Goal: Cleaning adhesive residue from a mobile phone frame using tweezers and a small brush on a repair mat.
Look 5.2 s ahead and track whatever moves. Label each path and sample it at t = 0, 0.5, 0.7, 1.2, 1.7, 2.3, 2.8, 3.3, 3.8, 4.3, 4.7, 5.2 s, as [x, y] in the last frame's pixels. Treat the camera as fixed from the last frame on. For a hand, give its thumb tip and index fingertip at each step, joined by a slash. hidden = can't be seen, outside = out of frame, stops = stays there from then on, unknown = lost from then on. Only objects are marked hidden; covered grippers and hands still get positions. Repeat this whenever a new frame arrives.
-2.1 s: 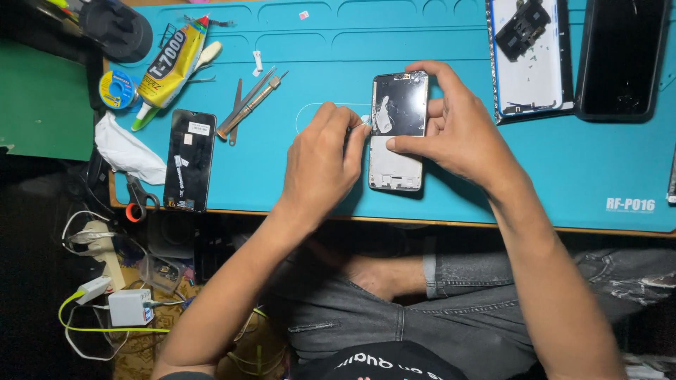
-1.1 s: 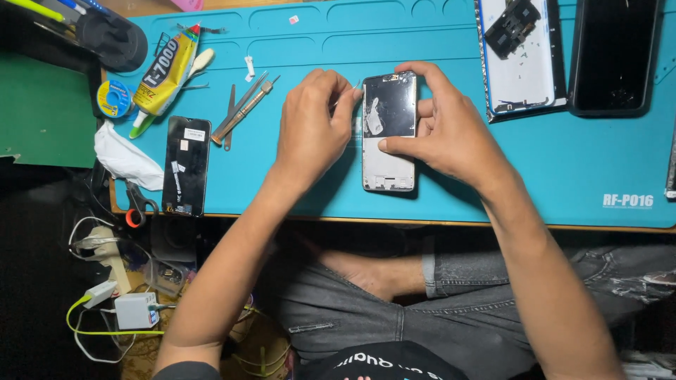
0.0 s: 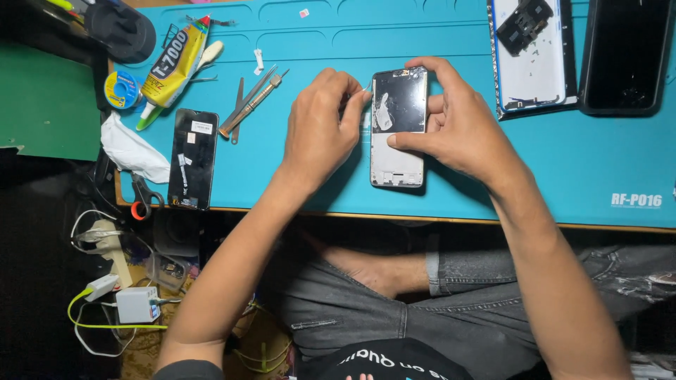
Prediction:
metal tweezers: [355, 98] [354, 88] [341, 97] [347, 98] [350, 90] [351, 139] [351, 100] [351, 93] [346, 98] [341, 99] [350, 97] [354, 93]
left hand: [360, 95]/[354, 103] [363, 84]/[355, 94] [357, 90]/[349, 100] [360, 92]/[354, 103] [360, 83]/[353, 95] [360, 133]/[352, 143] [361, 88]/[355, 103] [361, 82]/[353, 97] [360, 86]/[352, 97] [354, 91]/[350, 93] [362, 89]/[353, 97] [367, 86]/[356, 93]

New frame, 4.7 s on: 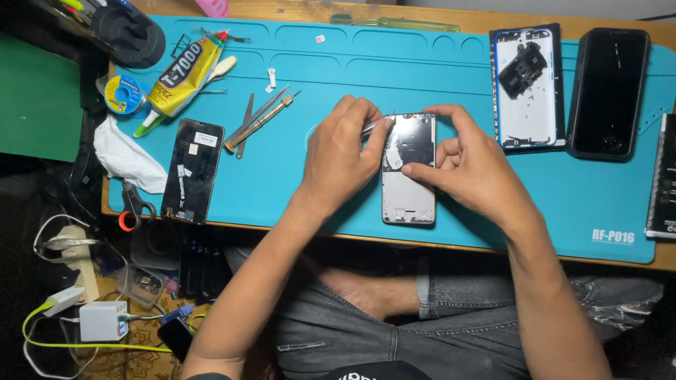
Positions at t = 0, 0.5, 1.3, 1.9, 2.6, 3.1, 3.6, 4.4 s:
metal tweezers: [371, 128] [375, 125] [371, 128] [371, 128] [376, 129] [378, 130] [354, 141] [359, 148]
left hand: [383, 122]/[373, 128] [388, 119]/[376, 125] [385, 122]/[376, 128] [382, 123]/[373, 130] [387, 125]/[376, 128] [389, 126]/[376, 131] [371, 126]/[366, 135] [370, 145]/[363, 147]
right hand: [408, 176]/[426, 115] [407, 175]/[425, 113] [407, 175]/[422, 113] [408, 175]/[425, 115] [408, 176]/[422, 117] [407, 175]/[424, 118] [412, 175]/[420, 109] [415, 180]/[411, 118]

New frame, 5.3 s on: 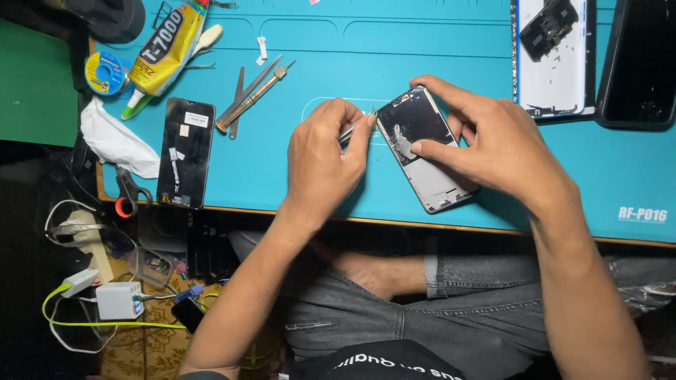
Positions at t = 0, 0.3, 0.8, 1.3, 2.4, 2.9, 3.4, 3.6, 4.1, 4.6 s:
metal tweezers: [350, 131] [352, 127] [356, 118] [358, 119] [361, 115] [362, 115] [357, 118] [361, 115] [365, 115] [355, 121]
left hand: [366, 121]/[355, 131] [367, 122]/[357, 125] [370, 116]/[359, 119] [372, 117]/[361, 118] [376, 114]/[363, 115] [378, 112]/[365, 115] [370, 117]/[359, 119] [377, 112]/[365, 114] [379, 112]/[368, 116] [368, 116]/[359, 120]

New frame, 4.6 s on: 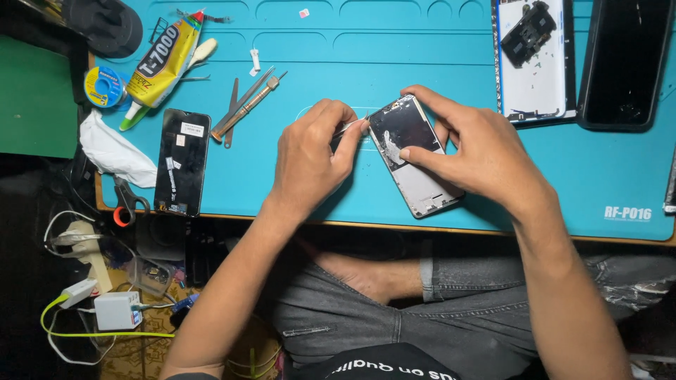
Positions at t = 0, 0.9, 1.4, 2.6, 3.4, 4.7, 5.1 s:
black and silver phone frame: [415, 156] [415, 149] [435, 155] [460, 109] [459, 118] [473, 105] [479, 117]
metal tweezers: [345, 129] [341, 116] [336, 125] [354, 146] [339, 165] [327, 162] [354, 167]
left hand: [358, 124]/[349, 128] [367, 120]/[362, 111] [357, 128]/[356, 110] [385, 137]/[393, 137] [383, 158]/[371, 132] [337, 147]/[353, 139] [367, 146]/[373, 145]
right hand: [409, 158]/[412, 90] [397, 161]/[417, 93] [417, 166]/[439, 87] [391, 157]/[410, 107] [402, 151]/[413, 99] [412, 126]/[428, 83] [418, 124]/[467, 66]

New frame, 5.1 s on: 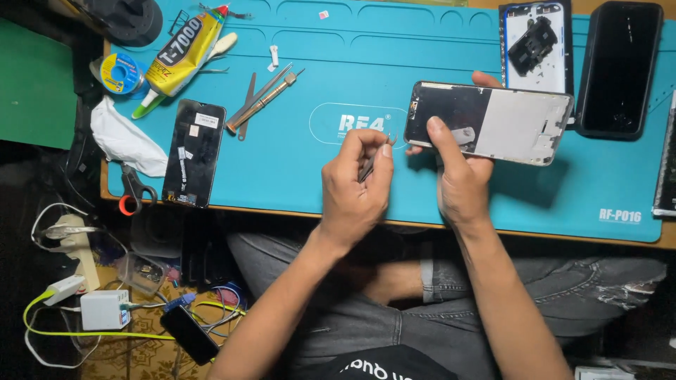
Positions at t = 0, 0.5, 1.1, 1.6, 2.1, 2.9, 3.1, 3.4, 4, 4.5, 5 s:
black and silver phone frame: [487, 122] [484, 128] [486, 125] [485, 126] [482, 131] [482, 130] [480, 131] [478, 132] [479, 133] [478, 132] [478, 126]
left hand: [384, 145]/[389, 144] [391, 148]/[402, 132] [392, 143]/[403, 123] [391, 145]/[402, 125] [396, 141]/[408, 133] [401, 141]/[412, 137] [400, 138]/[409, 137] [396, 137]/[405, 140] [398, 136]/[405, 144] [399, 136]/[406, 141] [401, 137]/[408, 136]
right hand: [430, 127]/[477, 76] [430, 127]/[437, 104] [431, 119]/[430, 106] [434, 128]/[473, 80] [434, 121]/[443, 92] [441, 126]/[468, 85] [436, 127]/[467, 85] [433, 130]/[463, 84] [432, 132]/[462, 94] [433, 129]/[462, 88] [436, 124]/[465, 79]

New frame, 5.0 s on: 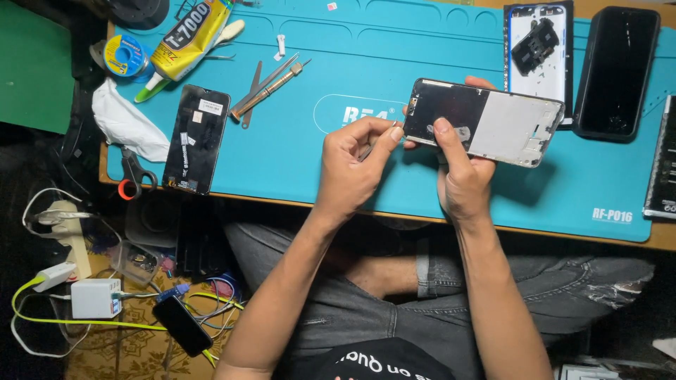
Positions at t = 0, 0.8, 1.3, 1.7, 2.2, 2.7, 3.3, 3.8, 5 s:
left hand: [407, 129]/[415, 129] [398, 125]/[406, 130] [402, 125]/[408, 123] [401, 137]/[409, 129] [395, 141]/[402, 134] [391, 154]/[399, 144] [392, 151]/[400, 142] [392, 151]/[398, 147] [391, 144]/[401, 151]
right hand: [442, 117]/[471, 74] [432, 129]/[466, 86] [429, 125]/[475, 90] [438, 113]/[443, 95] [438, 125]/[463, 84] [438, 136]/[459, 85] [435, 135]/[454, 87] [434, 136]/[449, 88] [428, 125]/[436, 98]

